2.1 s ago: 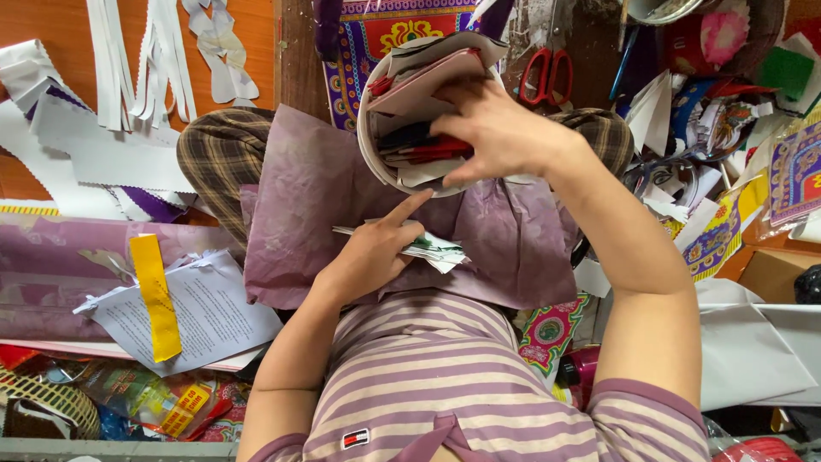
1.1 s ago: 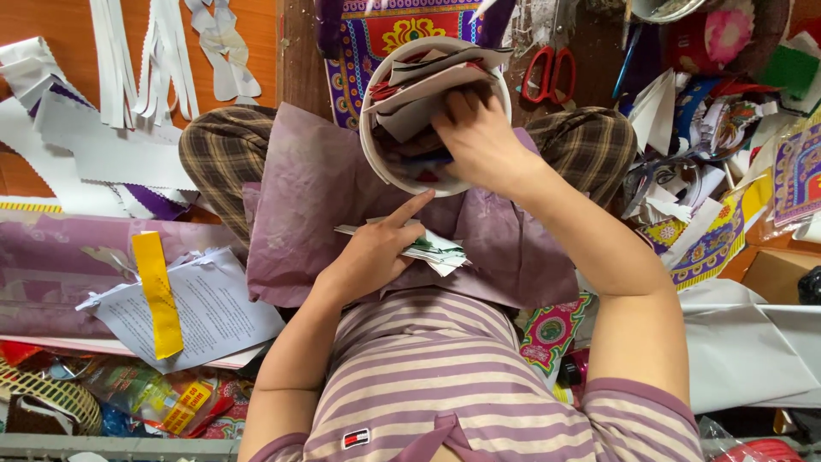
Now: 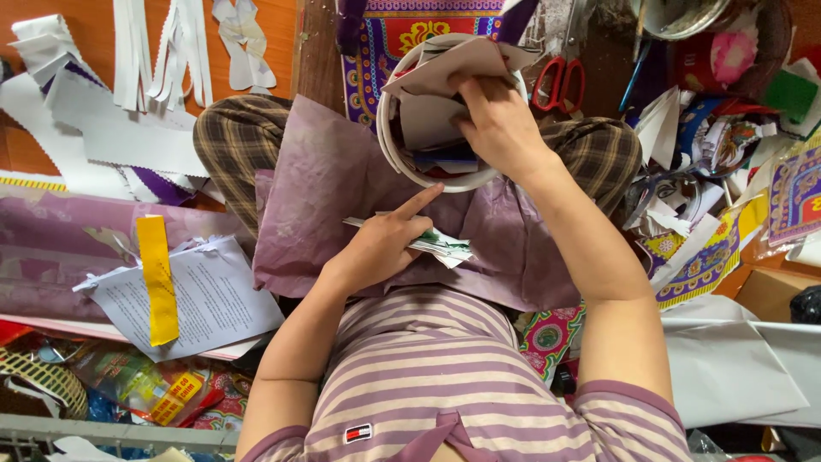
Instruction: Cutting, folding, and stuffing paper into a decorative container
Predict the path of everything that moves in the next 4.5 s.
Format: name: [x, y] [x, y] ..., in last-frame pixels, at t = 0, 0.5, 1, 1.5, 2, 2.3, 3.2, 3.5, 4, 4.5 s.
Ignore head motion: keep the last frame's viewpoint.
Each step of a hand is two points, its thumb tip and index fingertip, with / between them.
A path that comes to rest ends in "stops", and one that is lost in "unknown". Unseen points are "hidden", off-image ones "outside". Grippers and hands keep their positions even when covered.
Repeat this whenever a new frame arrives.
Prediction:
white plastic bucket: [452, 113] [452, 115] [480, 104] [495, 93] [502, 98] [507, 107] [483, 157] [510, 204] stops
stack of white and green paper cutouts: [437, 245] [438, 244] [441, 244] [440, 242] [440, 240] [441, 240] [438, 240] [433, 249] [432, 111] [419, 73]
folded purple paper with white backing: hidden hidden hidden hidden hidden hidden [470, 80] [474, 132] [511, 92] [630, 157]
left hand: [415, 249]/[422, 239] [416, 248]/[424, 234] [414, 251]/[424, 240] [412, 249]/[420, 237] [414, 247]/[419, 236] [415, 246]/[421, 237] [422, 246]/[423, 233] [418, 249]/[416, 228] [415, 118]/[396, 111] [409, 87]/[387, 70]
right hand: [459, 120]/[453, 88] [447, 160]/[458, 113] [467, 96]/[464, 84] [462, 167]/[459, 125] [462, 98]/[462, 93] [459, 95]/[460, 84] [488, 125]/[480, 127] [511, 123]/[514, 117] [553, 96]/[550, 92] [690, 132]/[693, 130]

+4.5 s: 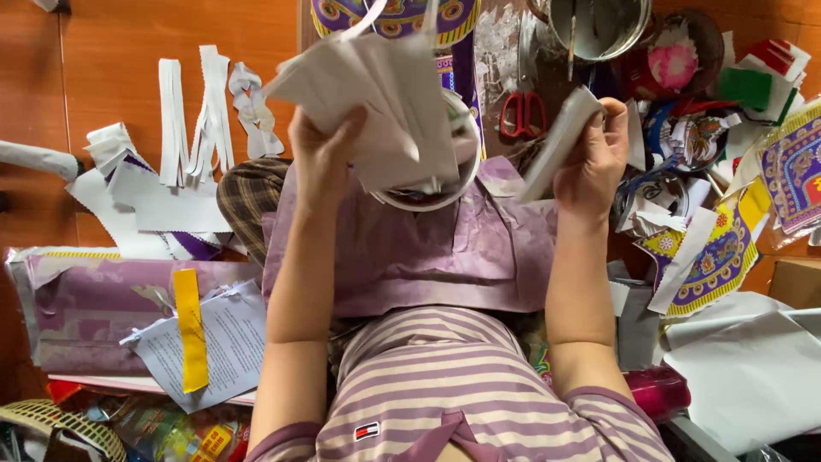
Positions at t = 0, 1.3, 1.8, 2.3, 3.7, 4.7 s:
stack of white and green paper cutouts: [375, 105] [433, 179] [447, 183] stops
folded purple paper with white backing: [562, 141] [485, 275] [427, 175] [498, 150] [401, 191] [416, 235]
folded gray-white paper square: hidden hidden [424, 217] [406, 170] [425, 153] [425, 153]
left hand: [370, 118]/[353, 110] [418, 124]/[418, 115] [404, 187]/[386, 153] [380, 179]/[369, 174] [387, 194]/[392, 179] [416, 224]/[423, 205]
right hand: [599, 110]/[601, 108] [468, 234]/[447, 217] [448, 181]/[467, 136] [516, 153]/[513, 152] [434, 208]/[440, 201] [437, 216]/[431, 214]

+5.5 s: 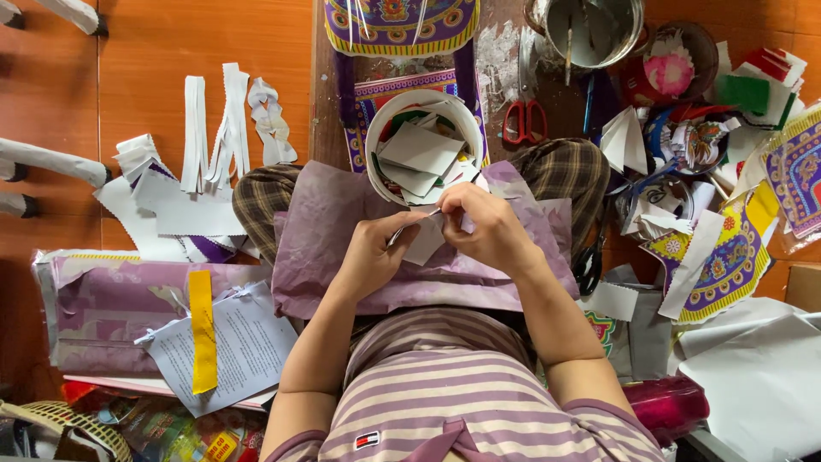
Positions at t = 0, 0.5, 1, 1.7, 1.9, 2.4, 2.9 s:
folded purple paper with white backing: [423, 235] [423, 230] [426, 227] [422, 208] [413, 195] [364, 165] [354, 153]
red-handled scissors: [523, 112] [523, 112] [523, 112] [523, 112] [523, 112] [523, 104] [530, 178]
left hand: [416, 230]/[430, 218] [412, 227]/[428, 215] [419, 224]/[425, 213] [439, 234]/[427, 227] [428, 227]/[416, 222] [387, 192]/[378, 184] [377, 181]/[368, 178]
right hand: [444, 213]/[441, 212] [446, 212]/[449, 210] [425, 229]/[434, 212] [462, 173]/[452, 184] [470, 140]/[470, 164] [520, 132]/[532, 89] [510, 204]/[514, 162]

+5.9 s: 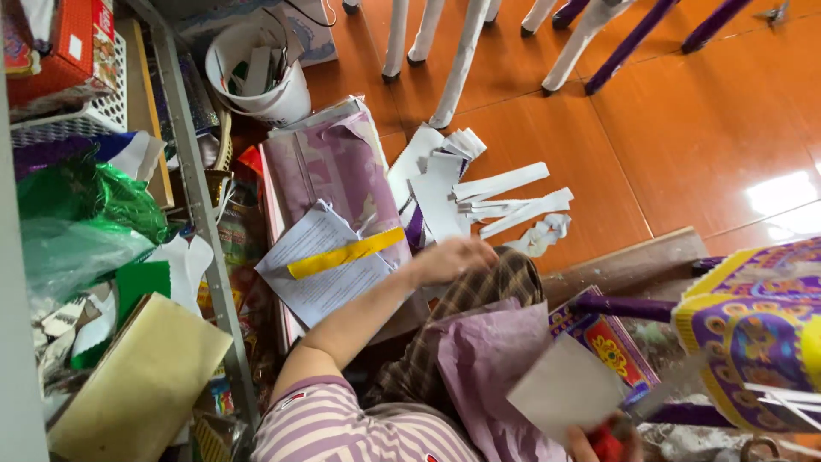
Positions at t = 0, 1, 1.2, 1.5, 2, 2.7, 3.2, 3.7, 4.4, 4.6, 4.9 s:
folded purple paper with white backing: [567, 389] [579, 279] [586, 301] [592, 314] [590, 312] [603, 366] [623, 405] [649, 446] [682, 428] [677, 432] [578, 362]
red-handled scissors: [622, 426] [533, 401] [536, 398] [543, 401] [537, 397] [539, 407] [559, 436] outside outside outside outside
white triangular paper offcut: hidden hidden hidden hidden hidden hidden hidden [621, 437] [645, 407] [651, 400] [651, 400]
left hand: [472, 247]/[490, 255] [572, 318]/[558, 295] [574, 335]/[563, 312] [575, 344]/[569, 322] [573, 347]/[568, 325] [598, 351]/[588, 348] [630, 388]/[618, 385] [675, 450]/[668, 444] [716, 435]/[703, 426] [706, 434]/[686, 423] [594, 344]/[596, 346]
right hand: [571, 434]/[603, 415] [507, 401]/[517, 369] [503, 399]/[519, 366] [505, 400]/[521, 368] [501, 399]/[515, 373] [508, 405]/[517, 385] [530, 418]/[535, 409] [596, 451]/[587, 449] [669, 444]/[652, 448] outside outside

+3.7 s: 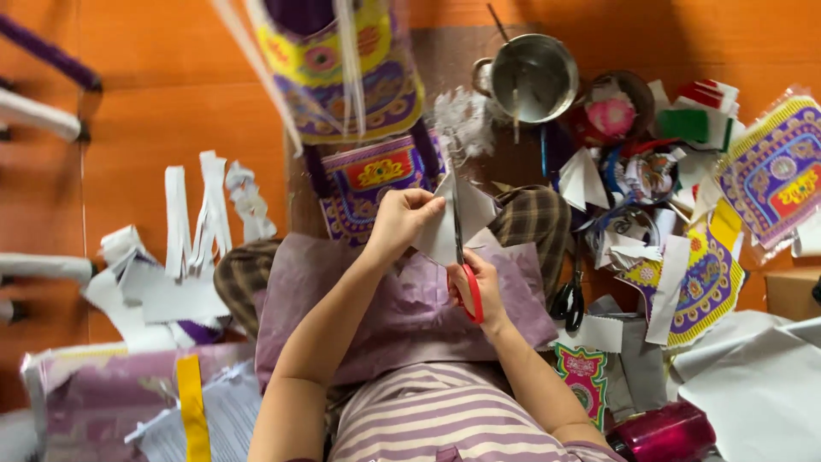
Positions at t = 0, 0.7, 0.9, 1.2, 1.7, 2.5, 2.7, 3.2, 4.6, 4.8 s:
folded purple paper with white backing: [440, 225] [466, 163] [457, 177] [380, 249] [420, 265] [389, 261] [400, 276] [397, 265] [408, 289] [416, 286]
red-handled scissors: [463, 257] [487, 189] [513, 191] [583, 247] [583, 302] [559, 323] stops
white triangular paper offcut: [476, 209] [471, 168] [470, 158] stops
left hand: [444, 205]/[442, 207] [473, 139]/[468, 144] [457, 158]/[455, 164] [365, 230]/[366, 230] [407, 249]/[409, 237] [401, 265]/[402, 255] [393, 266]/[398, 265] [403, 267]/[405, 269] [399, 276]/[405, 267] [418, 281]/[414, 265]
right hand: [448, 263]/[448, 269] [471, 184]/[474, 198] [500, 194]/[501, 190] [582, 256]/[587, 241] [583, 297]/[587, 286] [402, 285]/[424, 296] [412, 274]/[420, 287] [407, 278]/[402, 268] [414, 283]/[411, 274] [415, 279]/[412, 279]

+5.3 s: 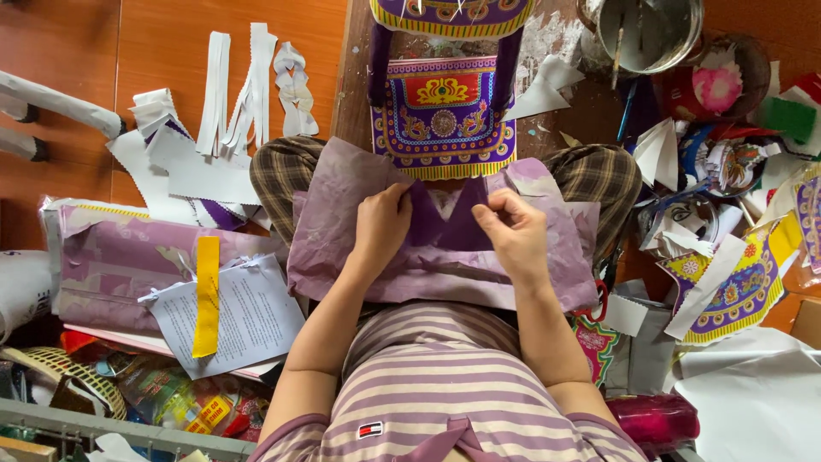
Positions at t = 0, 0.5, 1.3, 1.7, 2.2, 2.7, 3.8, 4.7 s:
folded purple paper with white backing: [425, 218] [418, 220] [459, 221] [446, 215] [400, 197] [399, 194] [446, 227] [443, 231]
purple paper triangle with white backing: [466, 221] [632, 192] [483, 237] [417, 257] stops
purple paper triangle with white backing: hidden hidden hidden [470, 209] [474, 232] [490, 206] hidden hidden
left hand: [406, 199]/[412, 192] [391, 199]/[393, 196] [448, 221]/[450, 210] [430, 208]/[431, 200] [385, 180]/[387, 176] [385, 179]/[389, 178] [442, 217]/[445, 216] [440, 214]/[456, 198]
right hand: [474, 210]/[478, 217] [667, 192]/[670, 199] [468, 211]/[474, 216] [464, 215]/[460, 210] [473, 239]/[493, 242] [469, 226]/[479, 206] [473, 200]/[471, 179] [468, 202]/[469, 197]

